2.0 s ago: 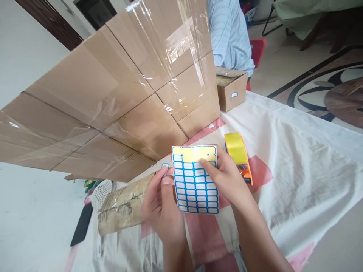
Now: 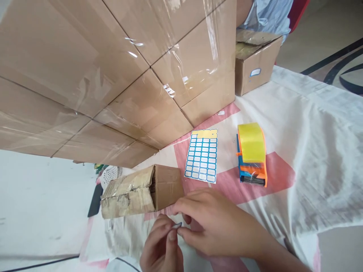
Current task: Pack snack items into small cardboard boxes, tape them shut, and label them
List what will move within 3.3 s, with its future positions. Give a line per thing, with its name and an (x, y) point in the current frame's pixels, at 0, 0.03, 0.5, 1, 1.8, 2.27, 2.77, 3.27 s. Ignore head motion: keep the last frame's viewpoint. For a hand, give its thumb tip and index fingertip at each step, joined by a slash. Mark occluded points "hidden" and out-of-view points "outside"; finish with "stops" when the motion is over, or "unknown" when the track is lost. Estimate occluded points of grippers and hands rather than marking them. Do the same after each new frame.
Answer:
small blue-bordered label sticker: (177, 226) (177, 225) (175, 209) (173, 195) (171, 193) (171, 194) stops
small worn cardboard box: (142, 190) (142, 190) (142, 190) (141, 190) (141, 195) stops
left hand: (173, 228)/(168, 228) (173, 228)/(167, 228) (153, 222)/(150, 224) (100, 213)/(104, 199) (109, 207)/(113, 187) (109, 208)/(116, 189) stops
right hand: (183, 231)/(177, 228) (183, 230)/(176, 227) (183, 207)/(184, 217) (185, 192)/(178, 199) (181, 192)/(173, 196) (176, 195)/(174, 198) (175, 196)/(172, 196) (175, 197)/(174, 201)

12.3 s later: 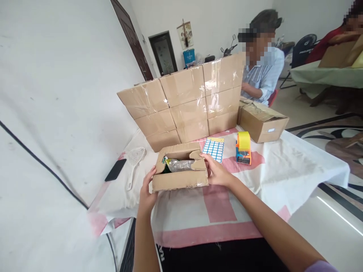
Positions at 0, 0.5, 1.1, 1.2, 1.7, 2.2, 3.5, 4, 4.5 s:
orange and blue tape dispenser with yellow roll: (243, 148) (243, 148) (243, 148) (243, 148) (242, 148) (239, 152) (221, 175) stops
left hand: (160, 183)/(157, 171) (158, 171)/(150, 165) (180, 166)/(184, 163) (179, 166)/(183, 163) (181, 167)/(182, 167) (180, 167)/(181, 161) (225, 189)/(223, 176) (223, 195)/(223, 185) (220, 195)/(224, 196)
right hand: (201, 180)/(198, 154) (200, 161)/(201, 142) (201, 163)/(198, 160) (209, 161)/(205, 156) (240, 144)/(241, 144) (237, 148)/(236, 148) (225, 164)/(218, 170) (227, 165)/(221, 172) (230, 164)/(224, 174)

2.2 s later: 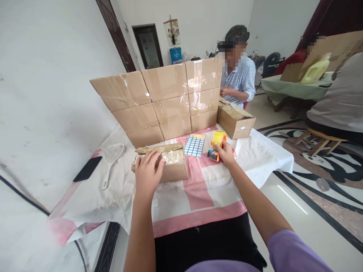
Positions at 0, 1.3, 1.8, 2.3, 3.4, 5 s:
orange and blue tape dispenser with yellow roll: (217, 147) (200, 167) (201, 168) (201, 168) (205, 167) hidden
left hand: (161, 160)/(162, 155) (203, 179)/(202, 167) (201, 184)/(201, 175) (198, 184)/(201, 185) (201, 186)/(200, 198) (217, 200)/(214, 216)
right hand: (215, 143)/(214, 143) (203, 156)/(198, 163) (205, 157)/(200, 164) (208, 156)/(203, 165) (213, 161)/(204, 167) unknown

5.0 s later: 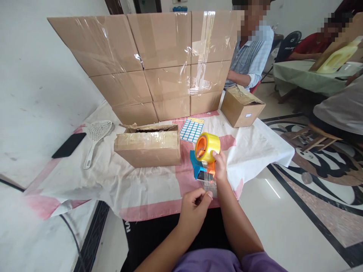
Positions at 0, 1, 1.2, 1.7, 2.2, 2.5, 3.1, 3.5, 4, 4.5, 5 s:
orange and blue tape dispenser with yellow roll: hidden (211, 157) (211, 158) (211, 159) (209, 160) (206, 166) (213, 163) (212, 128) (208, 127) stops
strip of clear tape: (209, 186) (204, 189) (202, 186) (200, 186) (198, 189) (200, 196) (188, 191) (180, 181) (177, 188) (163, 192) (134, 130)
left hand: (210, 191)/(205, 206) (201, 192)/(200, 207) (199, 191)/(196, 206) (196, 193)/(194, 207) (193, 193)/(190, 207) (194, 194)/(188, 207) (184, 188)/(182, 200) (178, 188)/(181, 198) (173, 188)/(177, 196) (165, 189)/(170, 200) (152, 184)/(162, 182)

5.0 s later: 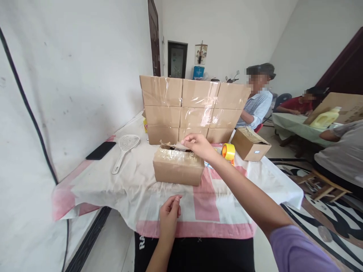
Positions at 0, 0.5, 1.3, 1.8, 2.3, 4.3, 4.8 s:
sheet of blue-bordered labels: (208, 165) (208, 165) (208, 165) (208, 165) (208, 165) hidden (197, 154)
strip of clear tape: (180, 148) (180, 147) (176, 144) (171, 153) (173, 155) hidden hidden
left hand: (179, 197)/(182, 199) (180, 197)/(183, 201) (167, 160)/(168, 153) (166, 159)/(164, 148) (165, 161)/(170, 157) (170, 158)/(168, 150) (170, 158)/(169, 150)
right hand: (182, 143)/(185, 148) (179, 145)/(182, 144) (176, 139)/(178, 141) (174, 149)/(172, 151) (175, 151)/(172, 152) unknown

